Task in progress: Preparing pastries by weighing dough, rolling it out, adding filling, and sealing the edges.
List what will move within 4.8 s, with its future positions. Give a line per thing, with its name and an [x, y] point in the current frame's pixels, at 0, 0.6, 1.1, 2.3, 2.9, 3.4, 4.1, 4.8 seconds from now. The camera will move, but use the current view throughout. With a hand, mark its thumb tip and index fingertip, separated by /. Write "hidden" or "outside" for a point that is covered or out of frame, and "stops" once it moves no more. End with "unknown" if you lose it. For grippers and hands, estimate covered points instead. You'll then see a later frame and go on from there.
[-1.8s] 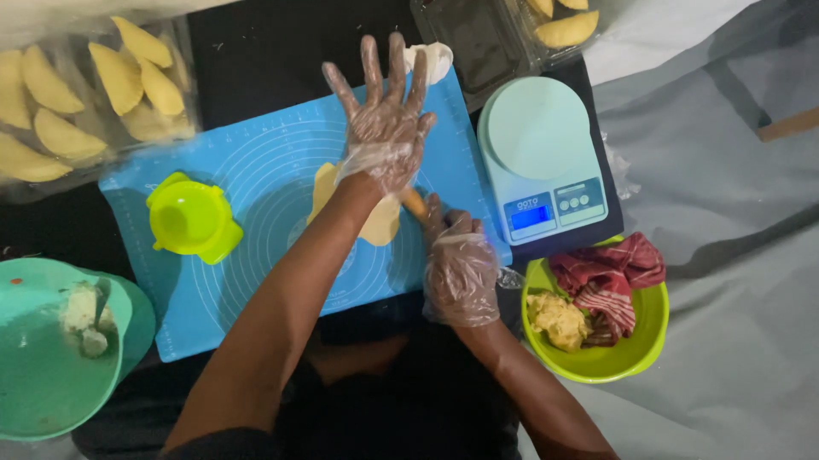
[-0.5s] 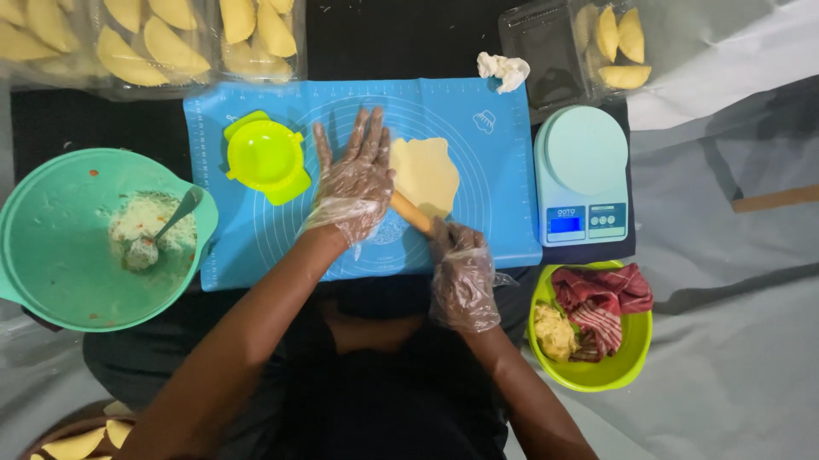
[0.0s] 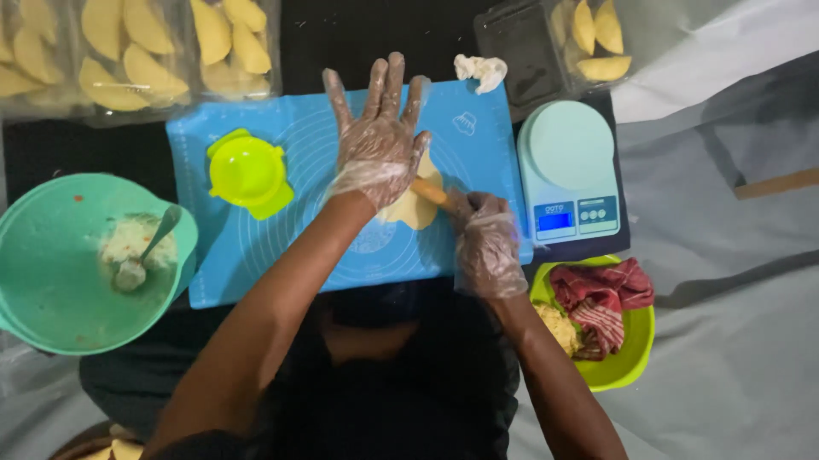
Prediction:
wooden rolling pin: [420, 187] [399, 210] [386, 258] [341, 241] [342, 236] [328, 237] [361, 212] [333, 195]
left hand: [430, 133]/[422, 76] [386, 174]/[377, 130] [362, 246]/[344, 190] [332, 295]/[333, 303] [328, 293]/[335, 307] [316, 290]/[317, 297] [349, 262]/[332, 262] [326, 219]/[305, 218]
right hand: [452, 208]/[465, 198] [434, 246]/[442, 226] [424, 308]/[422, 293] [302, 173]/[311, 106] [364, 122]/[363, 65] [302, 140]/[334, 71] [384, 122]/[400, 76] [308, 112]/[324, 32]

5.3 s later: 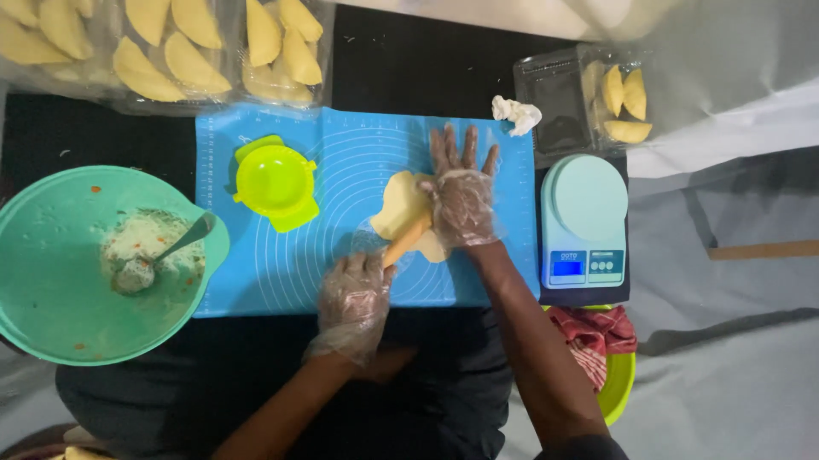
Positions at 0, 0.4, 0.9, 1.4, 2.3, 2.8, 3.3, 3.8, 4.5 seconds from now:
wooden rolling pin: [407, 239] [373, 216] [376, 248] [350, 238] [431, 280] [453, 290] [412, 243] [460, 268] [471, 269]
left hand: [393, 264]/[381, 250] [360, 240]/[347, 224] [365, 281]/[350, 276] [348, 270]/[325, 260] [417, 319]/[421, 279] [428, 343]/[458, 314] [407, 314]/[422, 276] [449, 274]/[464, 260] [508, 204]/[514, 159]
right hand: [415, 183]/[434, 127] [349, 128]/[392, 64] [376, 197]/[401, 140] [339, 150]/[384, 83] [427, 241]/[455, 182] [516, 267]/[545, 223] [430, 231]/[434, 195] [434, 327]/[466, 288] [476, 327]/[482, 293]

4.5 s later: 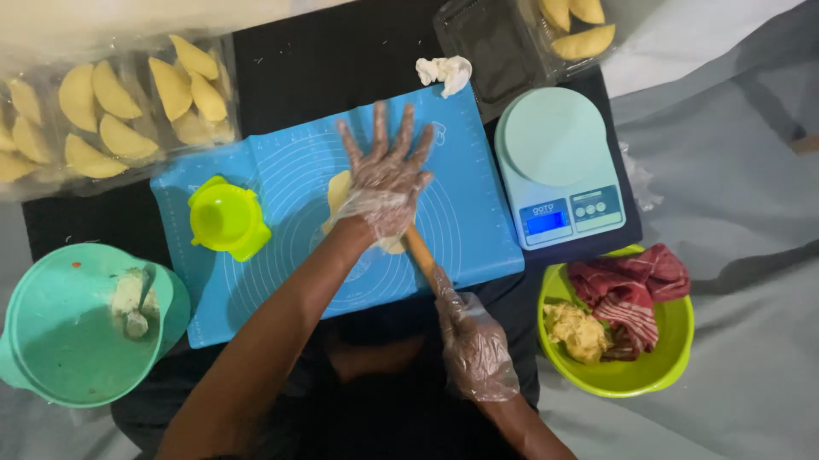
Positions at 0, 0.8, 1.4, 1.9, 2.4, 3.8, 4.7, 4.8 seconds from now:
wooden rolling pin: [417, 249] [413, 245] [449, 238] [430, 269] [422, 257] [361, 286] [297, 301] [280, 307]
left hand: [437, 172]/[434, 122] [407, 165]/[397, 121] [490, 135]/[486, 73] [471, 189]/[460, 131] [450, 168]/[431, 103] [379, 329]/[394, 315] [297, 336]/[318, 328] [293, 338]/[317, 335]
right hand: [442, 307]/[440, 271] [444, 303]/[440, 264] [466, 290]/[468, 256] [438, 320]/[448, 280] [449, 304]/[448, 272] [380, 334]/[382, 292] [253, 236]/[235, 171] [231, 233]/[231, 166]

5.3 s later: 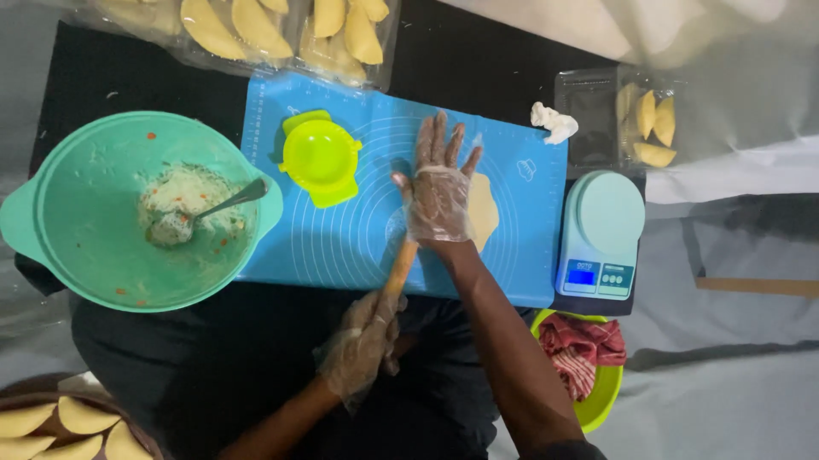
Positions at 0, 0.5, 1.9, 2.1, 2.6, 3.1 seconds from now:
wooden rolling pin: [403, 264] [413, 267] [391, 255] [390, 238] [460, 225] [444, 230]
left hand: [387, 298]/[406, 309] [399, 306]/[397, 328] [377, 298]/[391, 314] [396, 320]/[399, 329] [463, 211]/[459, 192] [450, 208]/[448, 163]
right hand: [386, 174]/[424, 120] [414, 164]/[458, 118] [362, 160]/[405, 100] [410, 227]/[431, 191] [477, 266]/[488, 245] [472, 275]/[465, 248]

